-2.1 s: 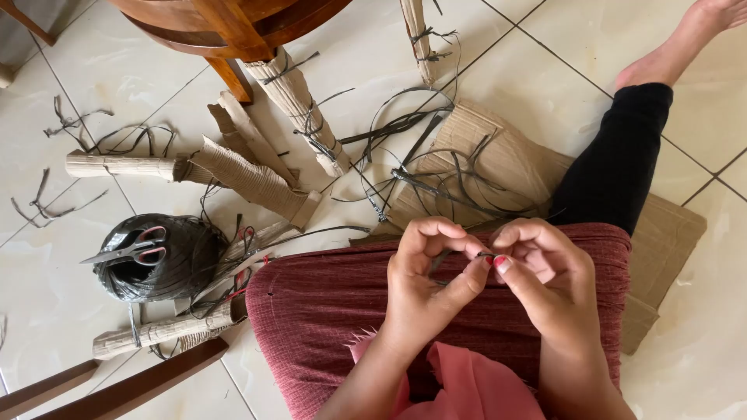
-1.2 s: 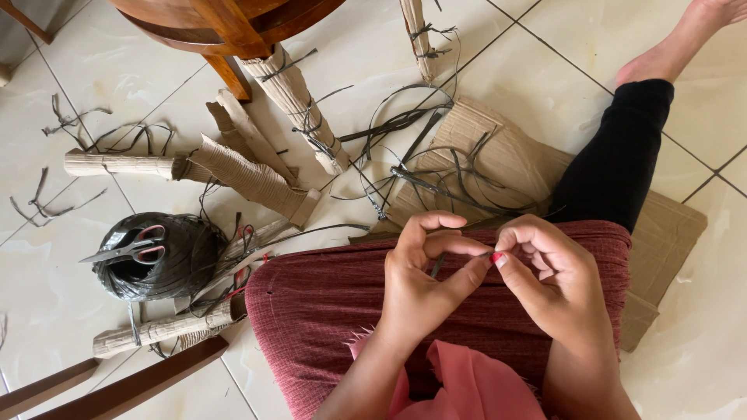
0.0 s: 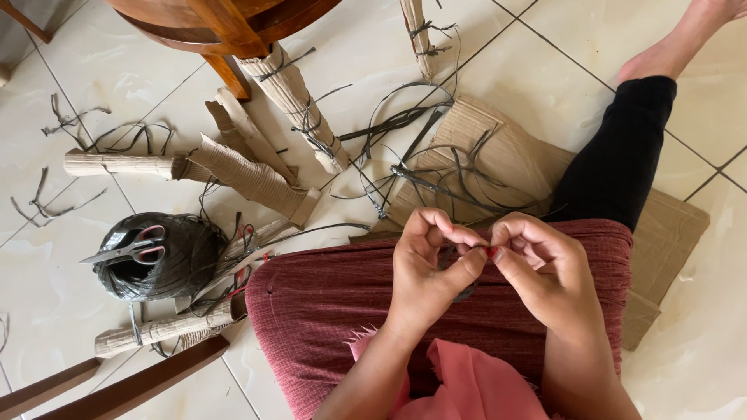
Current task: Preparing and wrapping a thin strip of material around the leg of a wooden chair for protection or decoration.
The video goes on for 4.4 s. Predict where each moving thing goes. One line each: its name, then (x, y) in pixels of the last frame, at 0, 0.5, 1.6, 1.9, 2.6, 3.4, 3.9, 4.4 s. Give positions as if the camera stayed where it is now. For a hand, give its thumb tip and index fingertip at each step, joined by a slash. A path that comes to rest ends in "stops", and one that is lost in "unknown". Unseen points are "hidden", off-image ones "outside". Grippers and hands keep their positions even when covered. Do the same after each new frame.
short black plastic raffia strip: (476, 268) (478, 259) (494, 251) (476, 250) (499, 235) (425, 245) (470, 239) (526, 214)
left hand: (484, 254)/(450, 234) (482, 251)/(442, 238) (446, 222)/(424, 221) (410, 219)/(392, 216) (456, 258)/(460, 252) (370, 213)/(379, 222) (446, 266)/(443, 232) (443, 296)/(445, 301)
right hand: (492, 253)/(489, 252) (489, 255)/(489, 256) (528, 230)/(525, 223) (498, 264)/(494, 259) (550, 202)/(535, 216) (476, 266)/(470, 265) (508, 224)/(503, 234) (536, 194)/(521, 196)

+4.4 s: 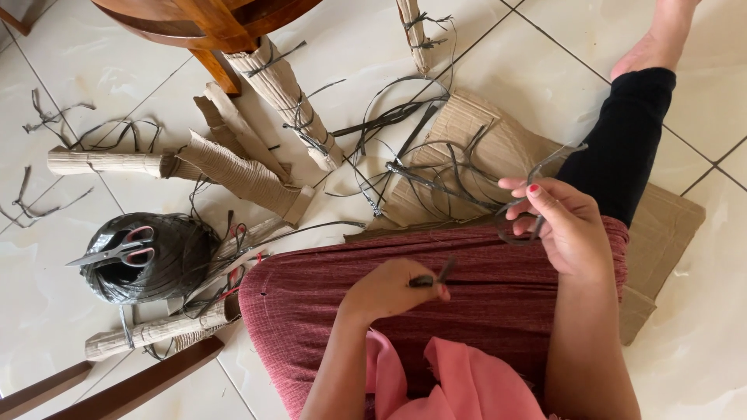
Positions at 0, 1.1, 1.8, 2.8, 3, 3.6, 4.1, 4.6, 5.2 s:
long black plastic raffia strip: hidden hidden (453, 170) (414, 183) (419, 187) (436, 193) (485, 241) (487, 280) (482, 266)
left hand: (442, 292)/(444, 298) (441, 254)/(431, 244) (413, 232)/(413, 222) (415, 220)/(409, 217) (424, 220)/(415, 217) (433, 216)/(435, 215) (487, 260)/(472, 231) (484, 285)/(487, 291) (463, 266)/(475, 275)
right hand: (536, 189)/(520, 191) (467, 192)/(475, 165) (458, 202)/(457, 202) (411, 203)/(411, 207) (409, 207)/(413, 210) (476, 188)/(488, 159) (486, 263)/(477, 260) (494, 295)/(495, 277) (485, 266)/(482, 265)

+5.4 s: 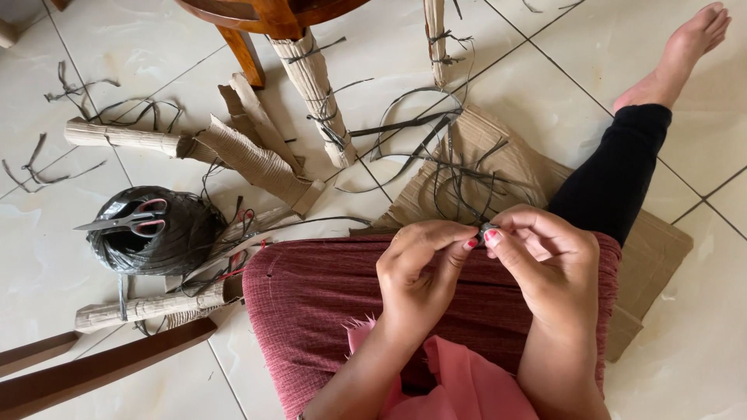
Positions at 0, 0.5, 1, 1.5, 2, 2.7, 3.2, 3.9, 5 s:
long black plastic raffia strip: (486, 234) (482, 235) (484, 237) (486, 241) (488, 242) (478, 252) (492, 240) (484, 242) (491, 245)
left hand: (471, 234)/(471, 235) (482, 248)/(476, 234) (482, 249)/(478, 239) (482, 251)/(478, 242) (481, 256)/(477, 248) (470, 262)/(473, 226) (496, 267)/(491, 234) (498, 251)/(483, 224) (485, 250)/(475, 244)
right hand: (491, 236)/(493, 235) (491, 235)/(488, 237) (485, 250)/(486, 242) (484, 257)/(496, 239) (497, 252)/(501, 236) (490, 261)/(493, 250) (508, 233)/(502, 232) (498, 237)/(494, 239) (517, 236)/(509, 239)

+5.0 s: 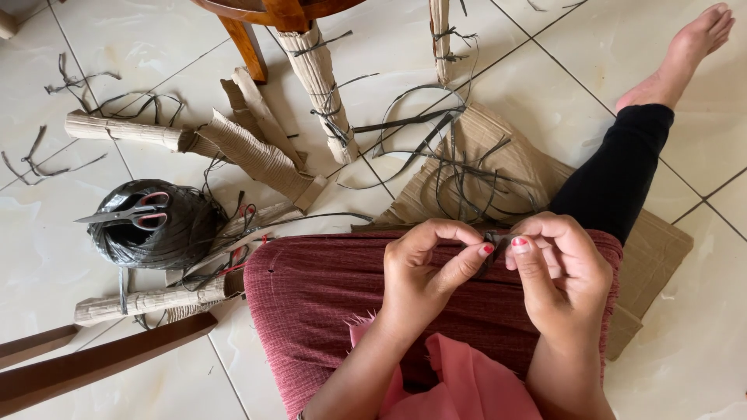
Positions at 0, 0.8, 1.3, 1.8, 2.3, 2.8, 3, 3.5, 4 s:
long black plastic raffia strip: (495, 245) (493, 244) (496, 245) (501, 249) (496, 261) (484, 249) (487, 245) (485, 242) (471, 246)
left hand: (489, 249)/(479, 243) (509, 257)/(499, 225) (501, 252)/(490, 237) (498, 249)/(485, 242) (487, 244)/(501, 248) (495, 250)/(483, 234) (496, 249)/(482, 234) (489, 243)/(475, 230) (441, 218)/(430, 205)
right hand: (521, 236)/(513, 239) (510, 242)/(508, 241) (514, 240)/(509, 240) (517, 238)/(510, 241) (514, 244)/(509, 248) (510, 250)/(506, 252) (498, 254)/(500, 237) (503, 248)/(500, 246) (531, 245)/(522, 240)

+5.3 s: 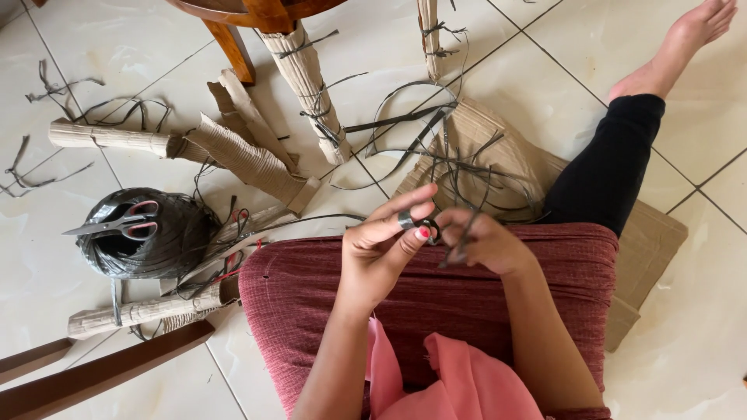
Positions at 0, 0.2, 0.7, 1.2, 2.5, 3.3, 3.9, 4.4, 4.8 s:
long black plastic raffia strip: (427, 229) (419, 238) (427, 274) (443, 289) (470, 246) (459, 257) (495, 243) (486, 234) (466, 229)
left hand: (427, 227)/(427, 203) (414, 242)/(409, 215) (414, 270)/(409, 243) (465, 254)/(447, 208) (464, 252)/(444, 185) (452, 236)/(436, 194) (426, 214)/(408, 187) (434, 215)/(402, 169) (456, 215)/(456, 218)
right hand: (447, 263)/(435, 230) (422, 262)/(440, 266) (490, 193)/(477, 202) (467, 219)/(458, 191) (479, 250)/(478, 249) (490, 236)/(487, 240) (527, 209)/(520, 205) (473, 241)/(476, 244) (459, 259)/(465, 254)

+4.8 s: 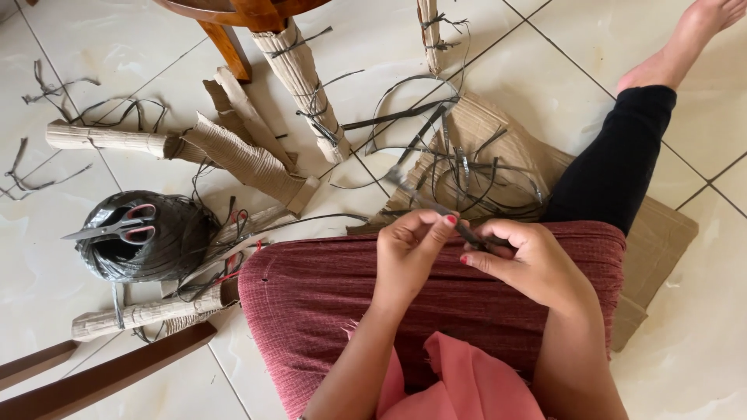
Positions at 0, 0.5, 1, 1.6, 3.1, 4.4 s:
long black plastic raffia strip: (466, 231) (455, 239) (470, 220) (472, 220) (468, 226) (423, 232)
left hand: (455, 217)/(456, 220) (422, 209)/(434, 211) (455, 248)/(451, 261) (434, 219)/(445, 233) (469, 241)/(455, 275) (443, 225)/(449, 224)
right hand: (459, 262)/(466, 256) (482, 236)/(469, 230) (557, 190)/(515, 219) (548, 186)/(518, 226) (472, 242)/(477, 231) (479, 251)/(469, 215)

